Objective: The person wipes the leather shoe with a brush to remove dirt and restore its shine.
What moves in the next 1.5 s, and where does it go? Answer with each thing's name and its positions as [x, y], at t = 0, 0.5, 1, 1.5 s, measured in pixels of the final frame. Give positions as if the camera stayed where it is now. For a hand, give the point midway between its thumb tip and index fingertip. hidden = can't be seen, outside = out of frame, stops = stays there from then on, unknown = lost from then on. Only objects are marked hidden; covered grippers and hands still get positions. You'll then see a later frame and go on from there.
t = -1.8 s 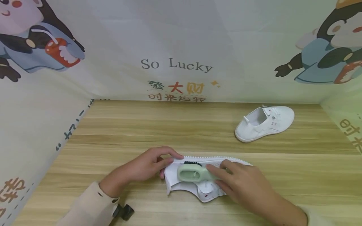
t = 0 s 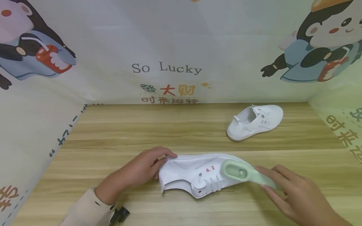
white leather shoe: [201, 175] [203, 174] [206, 163] [192, 154]
light green shoe brush: [248, 174] [266, 162] [269, 157] [260, 158]
left hand: [169, 156] [166, 158] [173, 158] [161, 158]
right hand: [247, 172] [261, 163] [266, 161] [256, 162]

